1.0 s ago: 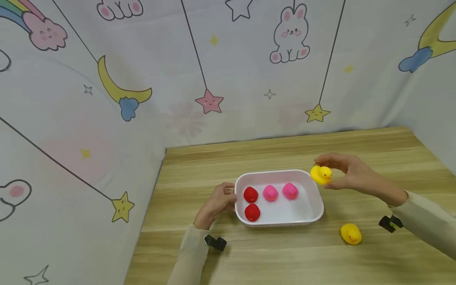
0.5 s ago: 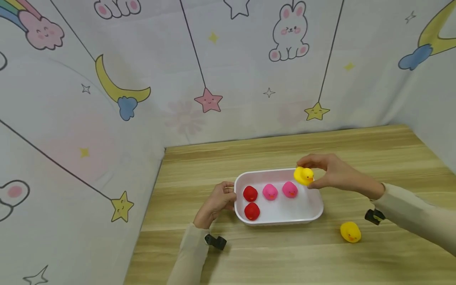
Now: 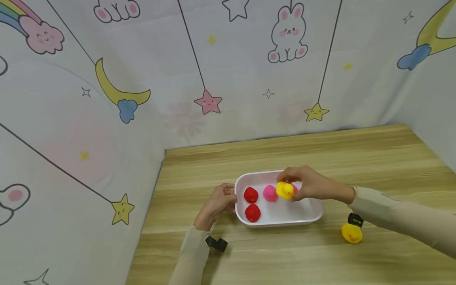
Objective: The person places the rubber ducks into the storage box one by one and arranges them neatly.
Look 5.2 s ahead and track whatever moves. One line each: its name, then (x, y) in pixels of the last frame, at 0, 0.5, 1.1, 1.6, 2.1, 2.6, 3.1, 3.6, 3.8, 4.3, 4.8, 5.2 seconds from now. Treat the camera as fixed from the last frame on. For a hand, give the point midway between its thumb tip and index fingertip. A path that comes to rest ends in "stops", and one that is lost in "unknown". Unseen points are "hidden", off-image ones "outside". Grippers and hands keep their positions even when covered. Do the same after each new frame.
yellow rubber duck: (285, 190) (277, 203) (272, 210) (274, 212) stops
yellow rubber duck: (352, 233) (352, 233) (352, 233) (352, 233) (352, 233) (352, 233) (352, 233) (352, 233) (353, 233) (353, 227) (353, 213) (345, 202)
right hand: (278, 190) (270, 202) (267, 210) (267, 211) (268, 209) (286, 201) (317, 207) (337, 228) (337, 232) (343, 227) (343, 212) (335, 200)

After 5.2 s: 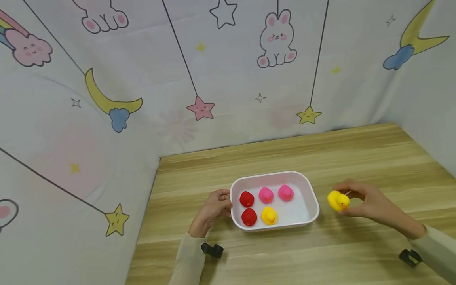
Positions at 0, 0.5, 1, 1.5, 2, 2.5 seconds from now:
yellow rubber duck: (338, 201) (315, 193) (297, 200) (290, 208) (291, 211) (292, 213)
right hand: (329, 199) (306, 193) (291, 200) (285, 210) stops

